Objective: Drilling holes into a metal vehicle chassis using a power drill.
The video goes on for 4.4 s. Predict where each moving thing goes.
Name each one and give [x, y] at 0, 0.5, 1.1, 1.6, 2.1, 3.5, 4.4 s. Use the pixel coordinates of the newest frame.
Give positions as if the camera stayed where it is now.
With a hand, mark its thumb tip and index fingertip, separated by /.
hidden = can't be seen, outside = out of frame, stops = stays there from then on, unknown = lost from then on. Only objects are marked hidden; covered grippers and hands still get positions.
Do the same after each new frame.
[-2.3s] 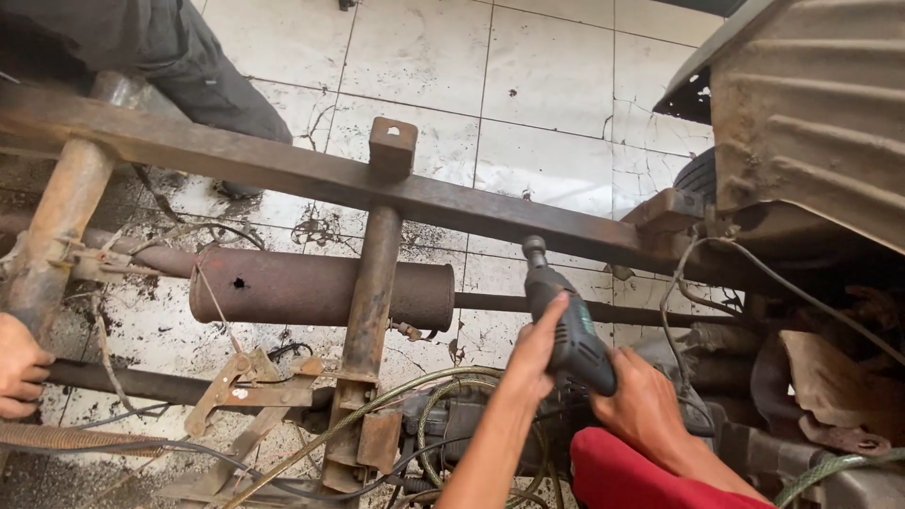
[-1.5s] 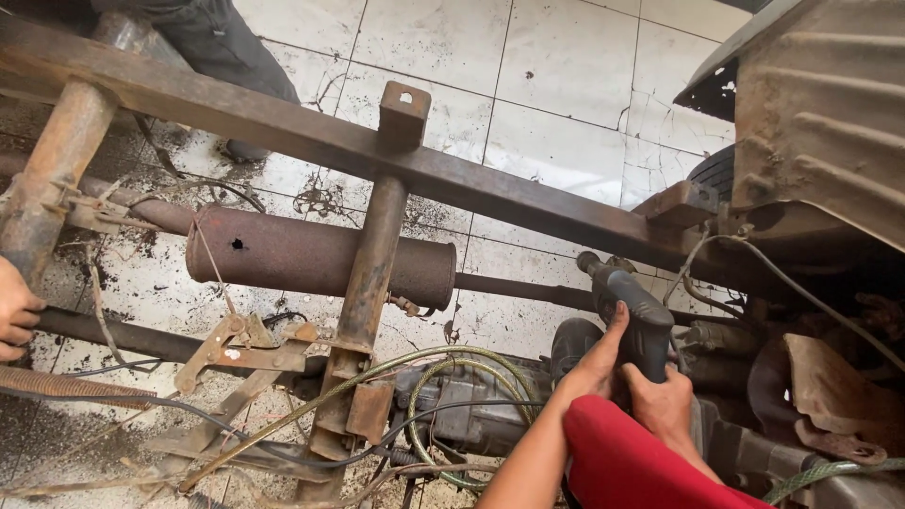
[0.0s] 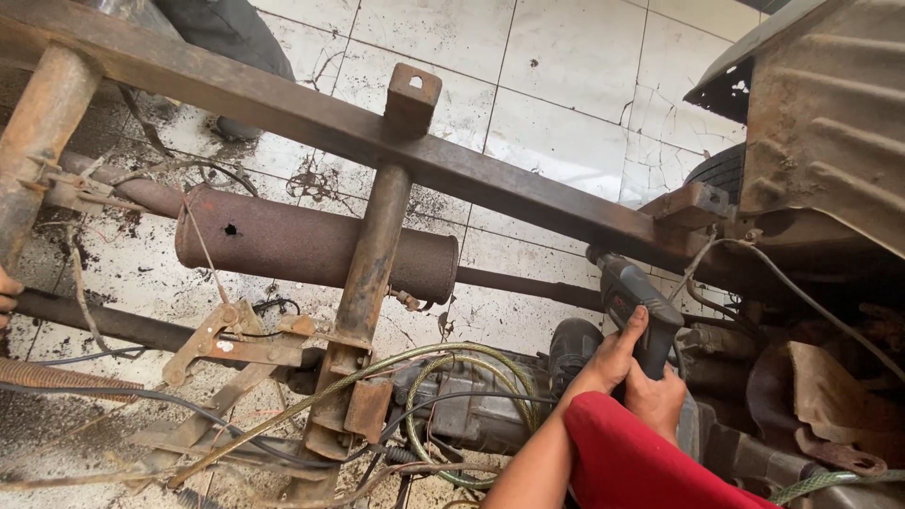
dark gray power drill: [639, 303] [647, 301] [629, 295] [625, 296] [629, 296] [616, 288] [605, 274]
left hand: [637, 310]/[662, 332] [646, 311]/[658, 338] [626, 308]/[652, 334] [619, 307]/[646, 329] [628, 306]/[651, 325] [616, 299]/[638, 315] [612, 287]/[634, 309]
right hand: [629, 356]/[635, 361] [633, 355]/[636, 365] [623, 355]/[628, 358] [619, 354]/[625, 359] [623, 353]/[627, 363] [615, 345]/[617, 353] [614, 335]/[616, 350]

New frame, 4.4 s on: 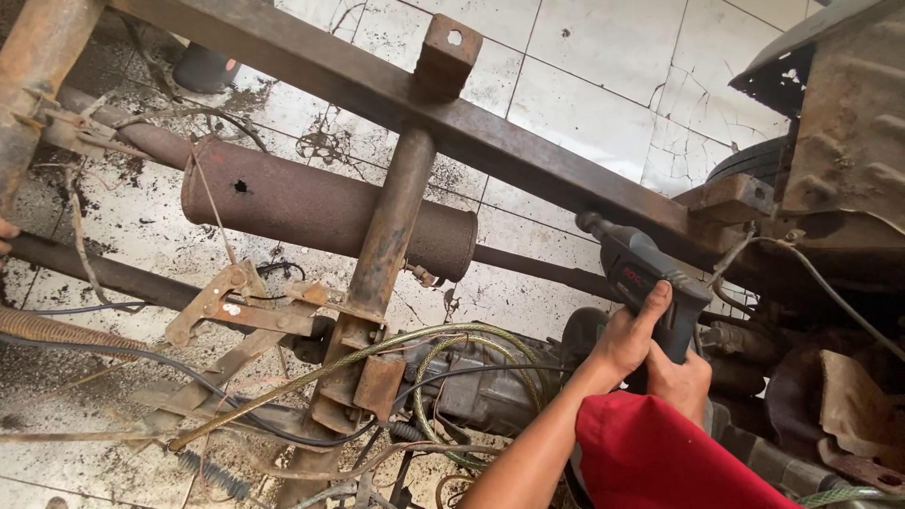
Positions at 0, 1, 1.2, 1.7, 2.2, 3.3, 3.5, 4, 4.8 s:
dark gray power drill: [648, 276] [654, 271] [655, 270] [669, 254] [680, 243] [558, 280] [516, 281] [427, 292] [498, 259]
left hand: [660, 291]/[675, 315] [668, 289]/[683, 315] [672, 290]/[687, 315] [685, 283]/[700, 304] [701, 265]/[714, 292] [573, 291]/[577, 292] [531, 313]/[529, 279] [401, 334]/[444, 310] [488, 285]/[484, 278]
right hand: [649, 339]/[648, 354] [652, 350]/[653, 351] [658, 343]/[660, 361] [667, 335]/[667, 346] [679, 324]/[677, 334] [604, 392]/[628, 295] [676, 340]/[645, 351] [657, 355]/[649, 389] [664, 399]/[665, 385]

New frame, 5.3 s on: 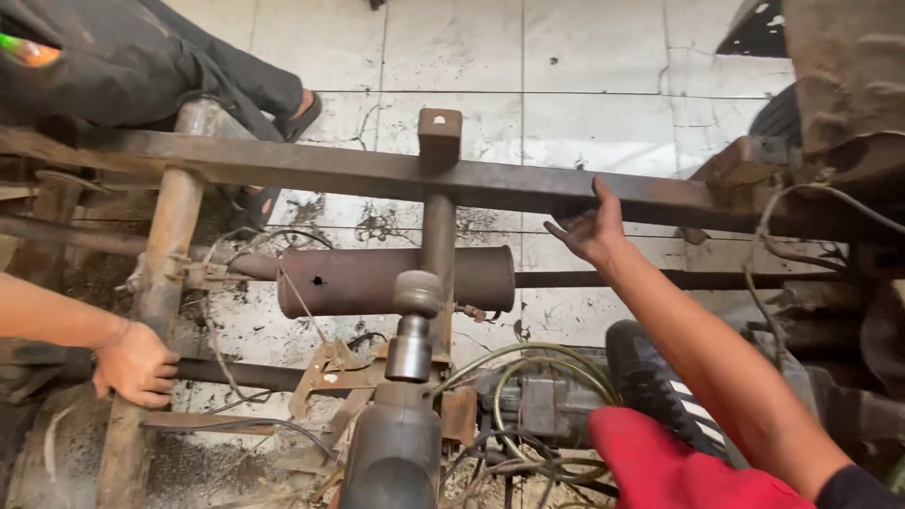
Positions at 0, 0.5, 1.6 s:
dark gray power drill: [418, 375] [428, 430] [561, 338]
right hand: [594, 178]/[565, 198] [585, 186]/[559, 205] [611, 396]/[600, 344]

